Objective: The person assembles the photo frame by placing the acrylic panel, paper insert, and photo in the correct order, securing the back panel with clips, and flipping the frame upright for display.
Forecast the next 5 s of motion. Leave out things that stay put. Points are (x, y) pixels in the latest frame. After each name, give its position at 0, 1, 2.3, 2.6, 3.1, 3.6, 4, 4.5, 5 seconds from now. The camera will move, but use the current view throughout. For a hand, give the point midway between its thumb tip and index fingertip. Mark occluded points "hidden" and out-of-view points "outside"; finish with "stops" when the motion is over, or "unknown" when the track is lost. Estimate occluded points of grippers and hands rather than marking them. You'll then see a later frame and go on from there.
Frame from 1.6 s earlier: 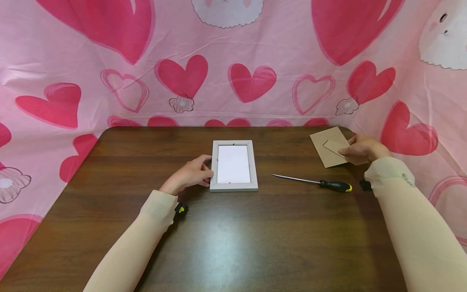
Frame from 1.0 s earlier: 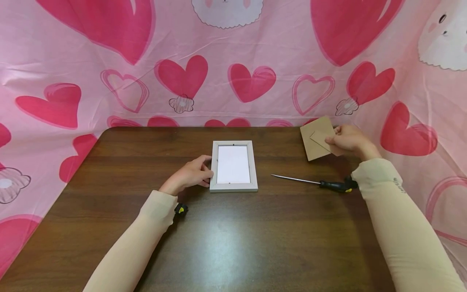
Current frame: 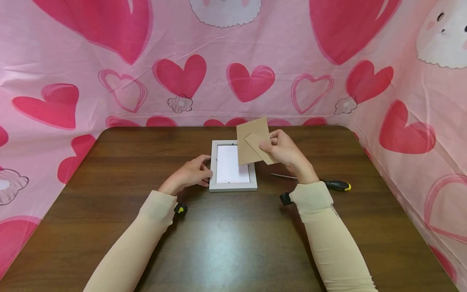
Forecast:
brown cardboard back panel with stand: (254, 141) (233, 157) (231, 159) stops
right hand: (264, 141) (242, 156) stops

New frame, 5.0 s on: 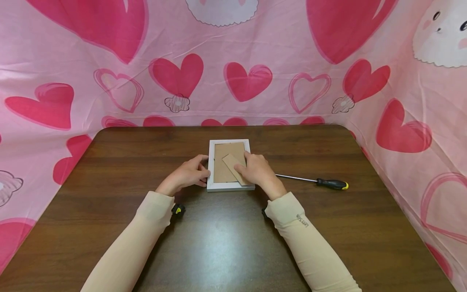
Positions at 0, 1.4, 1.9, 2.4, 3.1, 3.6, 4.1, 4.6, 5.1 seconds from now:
right hand: (239, 158) (237, 161) (237, 161) (237, 161) (237, 162) (237, 162) (245, 156) (297, 166) (320, 184)

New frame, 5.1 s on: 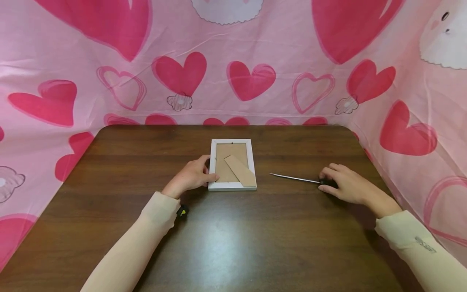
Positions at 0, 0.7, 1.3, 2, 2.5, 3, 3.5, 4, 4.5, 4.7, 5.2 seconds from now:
screwdriver with black and yellow handle: (313, 181) (293, 158) (270, 146) (269, 145) (266, 140) (265, 136) (264, 133) (261, 129) (256, 127) (253, 127) (247, 128)
right hand: (322, 186) (302, 163) (275, 149) (273, 147) (270, 142) (269, 137) (269, 133) (270, 127) (265, 125) (264, 124) (256, 123)

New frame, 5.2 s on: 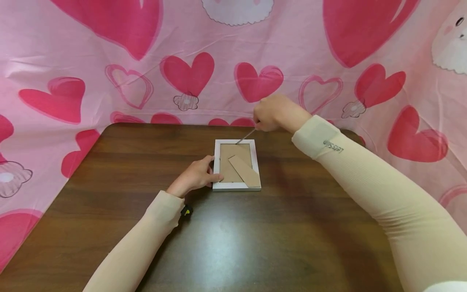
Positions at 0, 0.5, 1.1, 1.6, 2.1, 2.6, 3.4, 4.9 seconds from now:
screwdriver with black and yellow handle: (255, 130) (255, 128) (254, 134) (251, 140) (252, 144) (252, 150) (251, 159) (254, 163)
right hand: (263, 125) (265, 121) (259, 134) (266, 141) (261, 152) unknown

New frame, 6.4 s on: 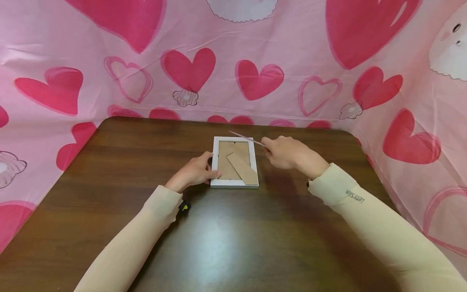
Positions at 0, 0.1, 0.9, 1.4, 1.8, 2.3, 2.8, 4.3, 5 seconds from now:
screwdriver with black and yellow handle: (263, 144) (260, 151) (237, 184) (234, 186) (232, 189) (233, 191) (250, 162) (220, 140) (218, 141)
right hand: (266, 153) (263, 158) (238, 192) (234, 194) (229, 197) (230, 202) (250, 165) (215, 126) (187, 127)

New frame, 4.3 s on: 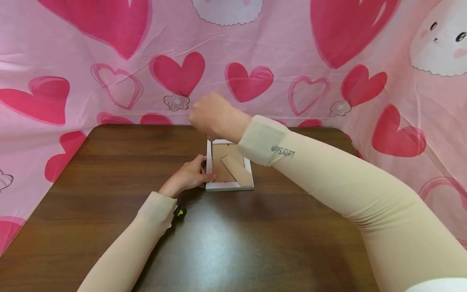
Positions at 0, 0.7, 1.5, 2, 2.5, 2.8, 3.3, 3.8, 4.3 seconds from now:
screwdriver with black and yellow handle: (212, 143) (210, 144) (208, 145) (209, 145) (215, 141) (219, 139) (226, 139) (236, 135) (244, 138)
right hand: (206, 129) (178, 131) (196, 126) (187, 122) (213, 127) (221, 131) (229, 134) (238, 137) (245, 141)

